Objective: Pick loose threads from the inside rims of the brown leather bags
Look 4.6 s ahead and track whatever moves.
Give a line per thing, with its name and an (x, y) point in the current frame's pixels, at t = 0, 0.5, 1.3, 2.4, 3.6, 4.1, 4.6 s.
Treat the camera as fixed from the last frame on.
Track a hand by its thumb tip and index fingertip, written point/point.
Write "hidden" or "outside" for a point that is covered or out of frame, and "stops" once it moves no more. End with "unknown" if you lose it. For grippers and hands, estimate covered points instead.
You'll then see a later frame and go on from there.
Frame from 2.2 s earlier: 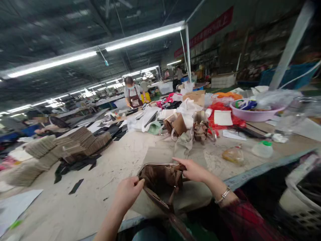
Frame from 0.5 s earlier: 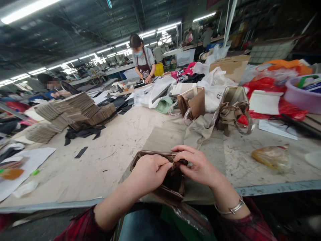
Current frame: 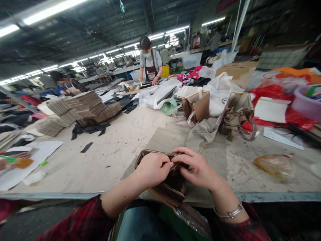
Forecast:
left hand: (170, 162)/(168, 172) (172, 170)/(173, 163) (171, 167)/(172, 171) (167, 159)/(167, 163) (167, 155)/(165, 160) stops
right hand: (185, 168)/(172, 162) (183, 167)/(174, 165) (182, 167)/(173, 164) (177, 160)/(175, 150) (175, 154)/(173, 158) (175, 154)/(174, 158) (170, 155)/(169, 158)

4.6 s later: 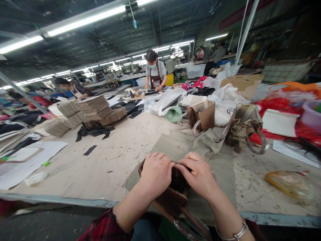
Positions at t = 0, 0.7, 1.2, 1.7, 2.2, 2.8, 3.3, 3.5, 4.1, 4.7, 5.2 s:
brown leather handbag: (173, 190) (169, 190) (165, 190) (161, 189) (164, 192) (161, 193) (164, 194) (163, 196) stops
left hand: (171, 163)/(169, 167) (160, 160)/(160, 166) (158, 160)/(158, 167) (152, 163)/(153, 168) (156, 160)/(155, 166) (156, 159)/(156, 166) (148, 174)/(155, 167) (152, 173)/(159, 168) (156, 168)/(156, 172) (157, 165)/(157, 170) (155, 167)/(155, 171)
right hand: (177, 165)/(176, 168) (178, 164)/(179, 172) (174, 165)/(173, 165) (167, 162)/(172, 169) (171, 167)/(176, 174) (164, 163)/(169, 171) (172, 168)/(177, 176) (168, 169)/(166, 166) (166, 169)/(167, 173) (165, 166)/(161, 164) (165, 166)/(162, 169)

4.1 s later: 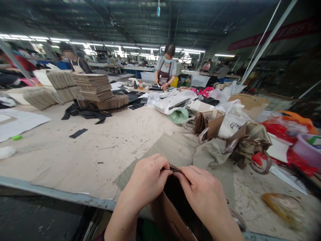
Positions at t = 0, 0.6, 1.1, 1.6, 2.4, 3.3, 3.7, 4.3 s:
brown leather handbag: (174, 208) (175, 207) (174, 207) (175, 207) (186, 209) (177, 207) (185, 208) (185, 208)
left hand: (168, 170)/(168, 175) (169, 167)/(169, 172) (167, 169)/(167, 173) (165, 181)/(166, 163) (168, 176)/(169, 171) (166, 168)/(172, 170) (177, 176)/(178, 178) (176, 175)/(183, 183)
right hand: (179, 173)/(178, 178) (178, 170)/(173, 166) (178, 169)/(173, 172) (175, 170)/(171, 170) (188, 168)/(187, 174) (190, 172)/(181, 169) (196, 175)/(188, 174) (193, 176)/(181, 173)

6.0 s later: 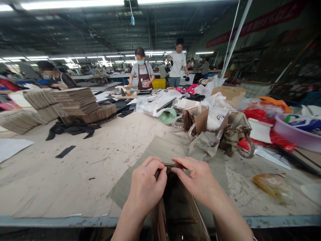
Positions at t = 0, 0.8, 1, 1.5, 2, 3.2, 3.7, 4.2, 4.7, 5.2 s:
left hand: (162, 169)/(165, 171) (163, 167)/(167, 170) (165, 167)/(168, 171) (168, 168)/(172, 171) (160, 169)/(164, 168) stops
right hand: (176, 169)/(171, 161) (178, 167)/(172, 170) (179, 166)/(173, 169) (181, 167)/(173, 167) (179, 167)/(170, 166) (173, 169)/(168, 171) (172, 168)/(168, 172) (173, 169)/(170, 175) (172, 167)/(169, 173) (172, 166)/(167, 171)

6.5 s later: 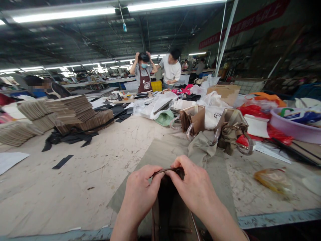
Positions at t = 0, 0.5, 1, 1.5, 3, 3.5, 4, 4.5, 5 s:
brown leather handbag: (172, 209) (171, 211) (170, 214) (175, 213) (181, 213) (180, 204) (177, 199) (184, 218) (183, 216)
left hand: (161, 172)/(165, 172) (160, 177)/(167, 177) (160, 178)/(168, 178) (162, 175)/(167, 176) (168, 176)/(171, 179) (167, 172)/(171, 176) (167, 173)/(173, 177) (168, 175)/(174, 177) (167, 174)/(175, 174)
right hand: (171, 170)/(174, 170) (170, 172)/(169, 174) (172, 174)/(174, 181) (174, 177)/(169, 164) (180, 173)/(174, 172) (180, 173)/(172, 176) (180, 174)/(170, 175) (177, 173)/(171, 175) (177, 175)/(171, 175)

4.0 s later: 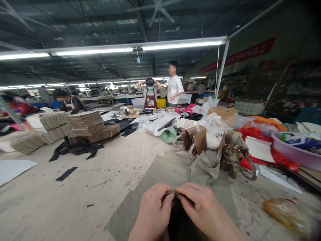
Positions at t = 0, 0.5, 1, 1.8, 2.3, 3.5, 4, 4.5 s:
brown leather handbag: (180, 222) outside outside (182, 239) (184, 240) outside outside outside
left hand: (170, 193)/(175, 198) (171, 195)/(176, 197) (170, 194)/(177, 194) (169, 193)/(173, 190) (175, 191)/(177, 193) outside outside (141, 199)/(143, 190)
right hand: (182, 195)/(172, 195) (180, 194)/(173, 196) (180, 195)/(174, 195) (195, 176)/(185, 176) (198, 183)/(194, 193) outside unknown

